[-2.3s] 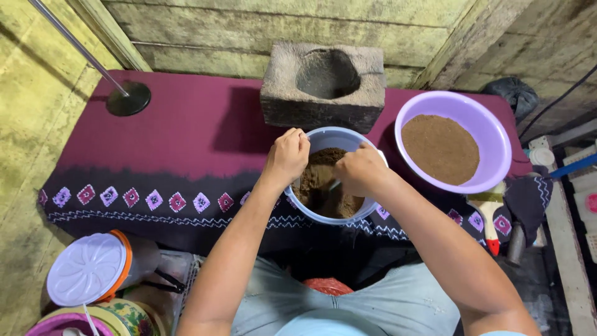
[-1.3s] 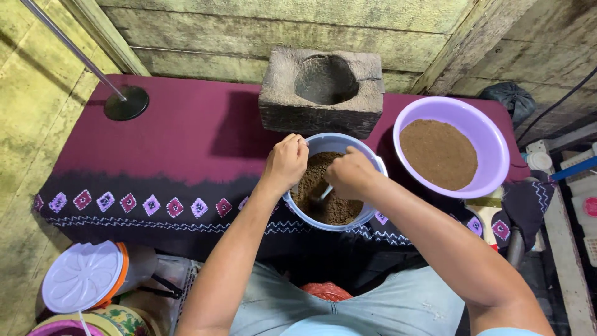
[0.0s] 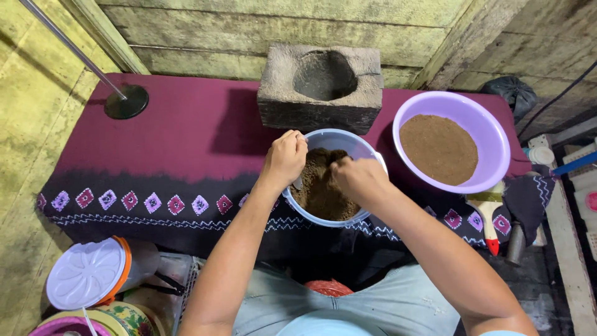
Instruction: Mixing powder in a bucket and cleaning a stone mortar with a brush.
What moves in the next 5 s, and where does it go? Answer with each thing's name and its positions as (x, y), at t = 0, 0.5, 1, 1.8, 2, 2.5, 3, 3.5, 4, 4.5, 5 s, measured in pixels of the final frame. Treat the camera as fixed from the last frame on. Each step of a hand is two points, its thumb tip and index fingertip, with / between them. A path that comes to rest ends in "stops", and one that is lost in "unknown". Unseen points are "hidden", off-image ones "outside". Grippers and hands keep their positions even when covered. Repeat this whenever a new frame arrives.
metal spoon: (328, 176) (339, 182) (362, 199) (340, 195) (335, 194) (324, 191) (343, 182) (344, 184) (337, 196) (339, 198) (342, 201)
metal spoon: (298, 183) (298, 183) (318, 179) hidden hidden hidden hidden hidden hidden (308, 175) (309, 176)
left hand: (302, 138)/(302, 149) (304, 147)/(310, 150) (318, 178)/(320, 171) (307, 163)/(310, 155) (304, 163)/(307, 159) (303, 161)/(304, 163) stops
right hand: (340, 170)/(338, 172) (357, 185)/(353, 178) (374, 193)/(368, 197) (333, 157)/(330, 158) (330, 181)/(326, 180) (338, 196)/(332, 194) (350, 185)/(354, 187) (354, 179)/(353, 180) (345, 189)/(351, 194) (368, 174)/(370, 179) (353, 196)/(354, 199)

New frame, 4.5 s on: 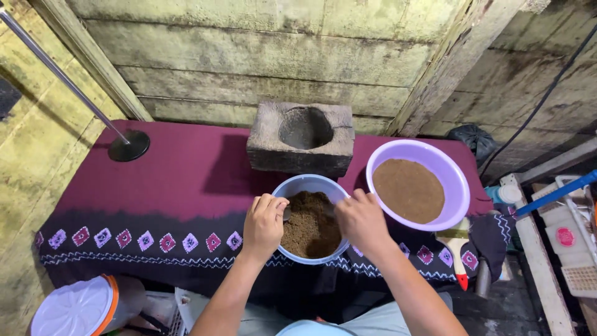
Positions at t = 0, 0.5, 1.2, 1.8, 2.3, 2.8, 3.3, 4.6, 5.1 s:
light blue plastic bucket: (310, 219) (310, 219) (310, 219) (310, 219) (310, 219) (310, 219) (310, 219) (310, 214) (284, 217)
metal spoon: (313, 235) (313, 239) (316, 238) (318, 237) (304, 213) (309, 227) (313, 241) (196, 173) (196, 173)
metal spoon: (285, 214) (286, 215) (287, 215) hidden hidden hidden hidden (141, 205) (141, 205)
left hand: (285, 203)/(286, 206) (282, 204)/(285, 204) (285, 203)/(286, 204) (286, 205)/(289, 199) (285, 205)/(289, 198) (284, 205)/(288, 199) (283, 205)/(287, 199) (260, 209)/(264, 185) (243, 239)/(243, 220)
right hand: (338, 212)/(340, 217) (322, 233)/(323, 235) (321, 221)/(331, 226) (308, 235)/(307, 233) (306, 218)/(302, 217) (317, 215)/(320, 217) (306, 231)/(305, 242) (350, 224)/(347, 204) (321, 232)/(321, 208)

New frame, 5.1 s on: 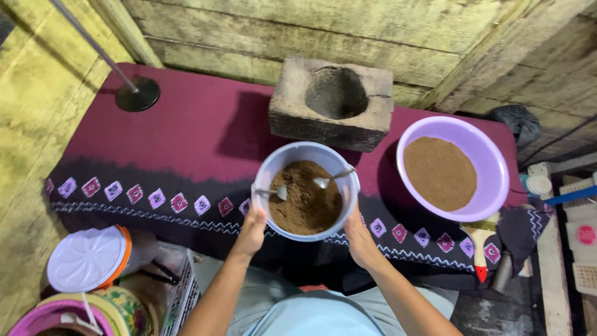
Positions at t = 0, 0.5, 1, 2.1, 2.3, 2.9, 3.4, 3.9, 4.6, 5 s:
light blue plastic bucket: (306, 191) (193, 152) (182, 155) stops
paintbrush with red-tipped handle: (479, 238) (479, 238) (479, 238) (483, 235) (486, 243) (435, 228) (356, 166) (295, 171) (279, 160) (284, 177)
left hand: (261, 210)/(261, 189) (137, 169)/(141, 146) (202, 220)/(202, 210) (261, 203)/(264, 191) (262, 208)/(265, 194) (259, 221)/(261, 207) (242, 215)/(244, 200) (218, 228)/(219, 213) (205, 233)/(215, 217) (206, 234)/(216, 217)
right hand: (348, 214)/(349, 187) (232, 162)/(234, 136) (284, 205)/(276, 185) (480, 253)/(492, 238) (486, 266)/(503, 245) (422, 236)/(428, 228) (350, 181)/(348, 171) (293, 190)/(289, 178) (281, 182)/(274, 173) (293, 202)/(283, 194)

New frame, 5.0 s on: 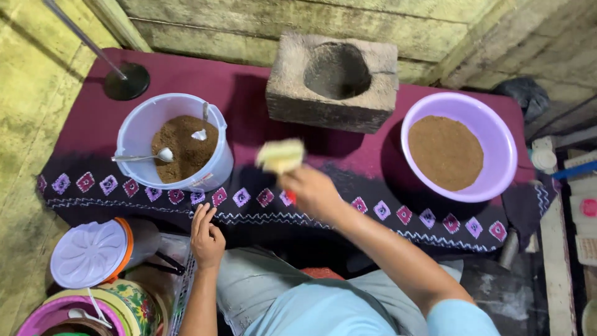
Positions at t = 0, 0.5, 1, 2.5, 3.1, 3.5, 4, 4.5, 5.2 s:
paintbrush with red-tipped handle: (283, 163) (273, 161) (321, 178) (403, 197) (529, 244) (480, 224) (449, 218) (457, 219) (455, 217)
left hand: (206, 225)/(215, 207) (206, 223)/(215, 206) (216, 217)/(225, 204) (266, 188)/(271, 174) (268, 188)/(276, 177) (421, 212)/(430, 217) (421, 231)/(425, 221) (427, 231)/(433, 223) (422, 230)/(427, 213)
right hand: (293, 189)/(282, 181) (268, 191)/(260, 179) (318, 198)/(319, 196) (401, 209)/(403, 208) (559, 252)/(549, 250) (449, 226)/(453, 220) (503, 249)/(525, 250) (515, 252)/(526, 251) (506, 253)/(512, 252)

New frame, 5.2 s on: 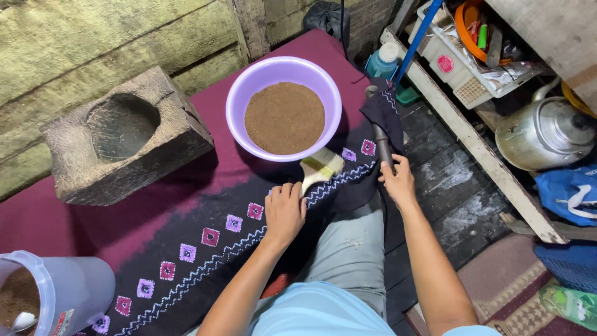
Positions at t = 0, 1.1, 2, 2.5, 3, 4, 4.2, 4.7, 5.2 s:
paintbrush with red-tipped handle: (317, 173) (309, 180) (309, 180) (310, 176) (319, 176) (387, 141) (388, 139) (374, 138) (374, 138)
dark cylindrical pestle: (383, 149) (320, 168) (204, 222) (167, 227) (176, 234) (169, 246) stops
left hand: (305, 200)/(299, 184) (246, 161)/(255, 149) (212, 225)/(193, 208) (178, 239)/(158, 223) (187, 245)/(166, 229) (237, 259)/(231, 238) (235, 260)/(231, 239) (227, 262)/(227, 246) (179, 265)/(159, 252)
right hand: (385, 163)/(391, 158) (352, 211)/(346, 204) (247, 211)/(242, 210) (321, 189)/(307, 182) (318, 188)/(308, 187) (391, 123)/(385, 127) (387, 119)/(387, 129) (391, 121)/(395, 128) (303, 194)/(301, 195)

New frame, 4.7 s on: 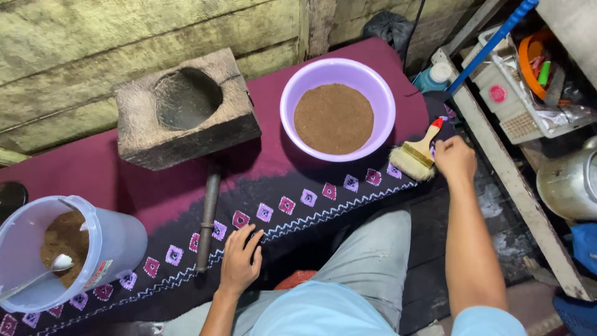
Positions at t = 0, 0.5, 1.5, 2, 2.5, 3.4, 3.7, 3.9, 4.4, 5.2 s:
dark cylindrical pestle: (208, 219) (205, 223) (180, 226) (154, 241) hidden hidden hidden hidden hidden hidden
rectangular stone mortar: (187, 108) (187, 108) (187, 108) (187, 108) (187, 108) (191, 114) (193, 110) (195, 109) (196, 108) (219, 127)
left hand: (258, 247)/(261, 232) (211, 241)/(195, 224) (191, 232)/(175, 226) (166, 250)/(149, 249) (119, 171)/(109, 162) (145, 121)/(130, 115) (136, 124)/(128, 113) (137, 121)/(133, 107) (132, 109)/(140, 104) (157, 134)/(164, 125)
right hand: (440, 143)/(443, 151) (342, 197)/(340, 198) (319, 203)/(315, 200) (320, 206)/(316, 199) (266, 134)/(267, 124) (218, 90)/(231, 67) (235, 90)/(239, 64) (235, 89)/(233, 54) (250, 70)/(247, 51) (254, 78)/(253, 58)

